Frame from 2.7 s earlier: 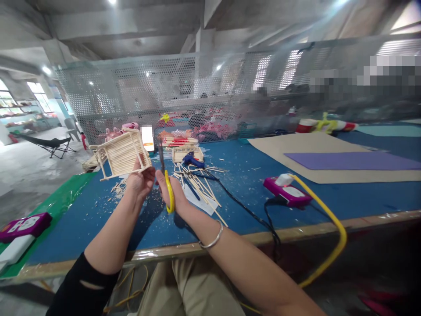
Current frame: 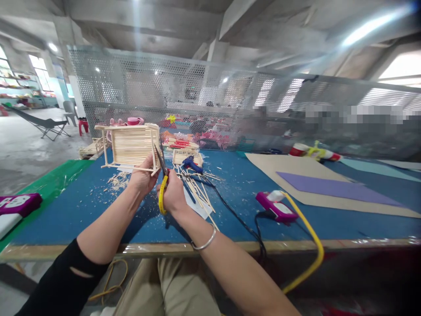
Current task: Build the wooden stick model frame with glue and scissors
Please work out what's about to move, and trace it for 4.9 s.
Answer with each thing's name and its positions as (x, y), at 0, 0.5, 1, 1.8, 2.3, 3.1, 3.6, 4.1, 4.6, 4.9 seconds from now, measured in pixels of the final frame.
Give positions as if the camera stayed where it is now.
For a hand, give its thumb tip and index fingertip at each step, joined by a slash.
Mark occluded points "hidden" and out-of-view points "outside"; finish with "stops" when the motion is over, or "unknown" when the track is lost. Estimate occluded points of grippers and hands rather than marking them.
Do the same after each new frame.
scissors with yellow and red handles: (164, 174) (166, 175) (175, 171) (164, 174) stops
right hand: (161, 185)/(162, 178) (161, 181)/(159, 180) (167, 175)/(164, 180) (162, 183)/(163, 170) (160, 182)/(164, 168) (164, 180)/(166, 168) (164, 181)/(163, 175) (164, 180)/(162, 176) (163, 180)/(164, 173) (163, 180)/(163, 177)

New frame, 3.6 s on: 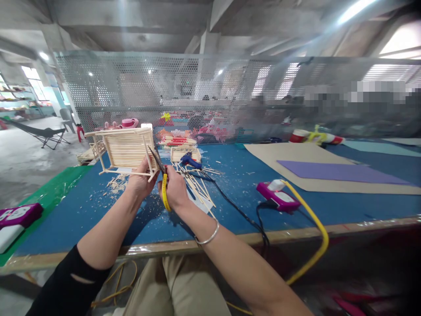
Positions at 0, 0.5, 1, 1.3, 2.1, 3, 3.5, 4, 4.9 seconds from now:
wooden stick model frame: (127, 149) (124, 149) (131, 150) (128, 150) (136, 151) (150, 155) (155, 156) (155, 157) (164, 156)
scissors with yellow and red handles: (163, 174) (161, 172) (163, 174) (163, 174) hidden (190, 160) (195, 158) (195, 160) (191, 167)
left hand: (151, 151)/(153, 157) (148, 150)/(151, 156) (153, 154)/(157, 160) (150, 151)/(154, 158) (156, 154)/(160, 161) (161, 162)/(160, 158) (167, 167)/(162, 162) (152, 161)/(153, 165) (163, 164)/(162, 164)

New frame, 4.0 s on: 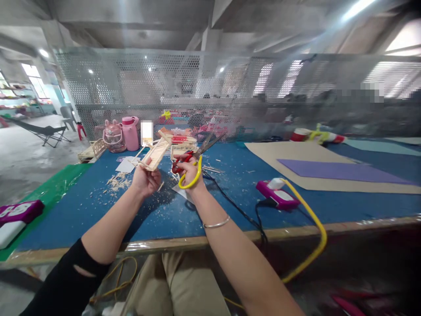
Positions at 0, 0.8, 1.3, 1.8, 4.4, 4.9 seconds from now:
wooden stick model frame: (155, 154) (164, 154) (157, 153) (165, 160) (161, 154) (161, 158)
scissors with yellow and red handles: (195, 158) (191, 165) (186, 162) (205, 152) (200, 156) (197, 157)
left hand: (153, 159)/(153, 163) (163, 161)/(162, 162) (141, 149)/(145, 151) unknown
right hand: (177, 162)/(181, 157) (182, 157)/(178, 157) (178, 156)/(171, 164) (190, 148)/(192, 158) (179, 160)/(188, 159) (178, 162)/(181, 159)

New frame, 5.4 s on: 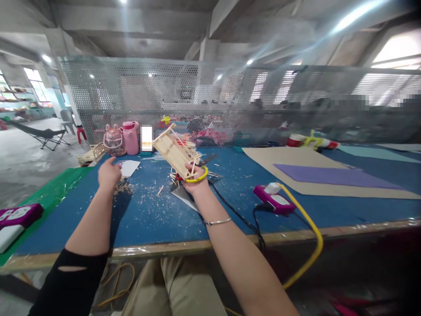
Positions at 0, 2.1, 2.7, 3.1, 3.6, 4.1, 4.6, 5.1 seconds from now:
wooden stick model frame: (176, 153) (122, 151) (122, 150) (122, 151) (122, 150) (125, 148) (121, 147) (121, 146)
scissors with yellow and red handles: (196, 171) (160, 175) (162, 175) (162, 174) (161, 173) (167, 170) (161, 171) (162, 169)
left hand: (124, 162)/(122, 161) (150, 148)/(150, 148) (150, 149)/(149, 155) (150, 148)/(151, 148) (152, 150)/(152, 157) (150, 149)/(152, 158) (148, 149)/(150, 156) (148, 147)/(148, 157)
right hand: (184, 164)/(185, 162) (150, 179)/(155, 184) (153, 183)/(155, 185) (152, 182)/(153, 179) (158, 181)/(160, 172) (160, 178)/(161, 170) stops

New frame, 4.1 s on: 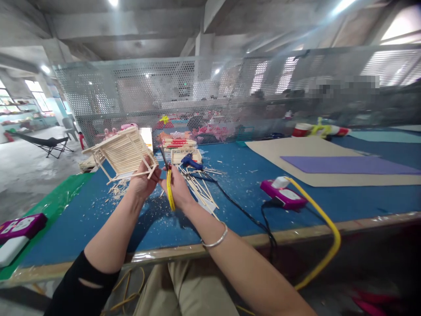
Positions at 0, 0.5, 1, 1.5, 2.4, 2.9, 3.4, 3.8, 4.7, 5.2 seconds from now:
scissors with yellow and red handles: (168, 171) (162, 173) (162, 171) (163, 174) (166, 175) (176, 167) (165, 173) stops
right hand: (161, 181)/(162, 171) (160, 183)/(163, 172) (162, 183)/(164, 170) (162, 181)/(165, 175) (163, 181)/(165, 174) (166, 173)/(169, 175) (162, 183)/(163, 172) (161, 182)/(165, 173) (165, 178)/(168, 170) (163, 181)/(165, 172)

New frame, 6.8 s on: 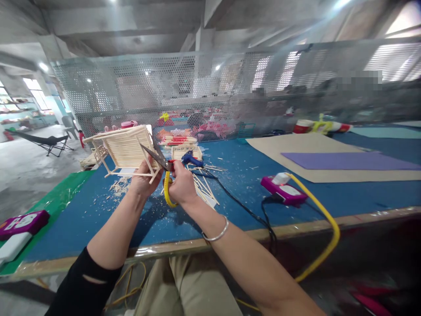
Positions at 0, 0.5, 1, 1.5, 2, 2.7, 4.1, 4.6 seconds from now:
wooden stick model frame: (127, 149) (131, 150) (126, 149) (129, 149) (127, 149) (125, 149) (132, 150) (138, 152)
scissors with yellow and red handles: (167, 169) (168, 169) (164, 169) (163, 171) (165, 171) (165, 171) hidden (190, 160)
left hand: (152, 150)/(155, 156) (157, 154)/(157, 160) (151, 152)/(154, 158) (152, 153)/(155, 160) (153, 153)/(157, 158) (147, 150)/(150, 153) (155, 153)/(161, 159) (160, 156)/(159, 155)

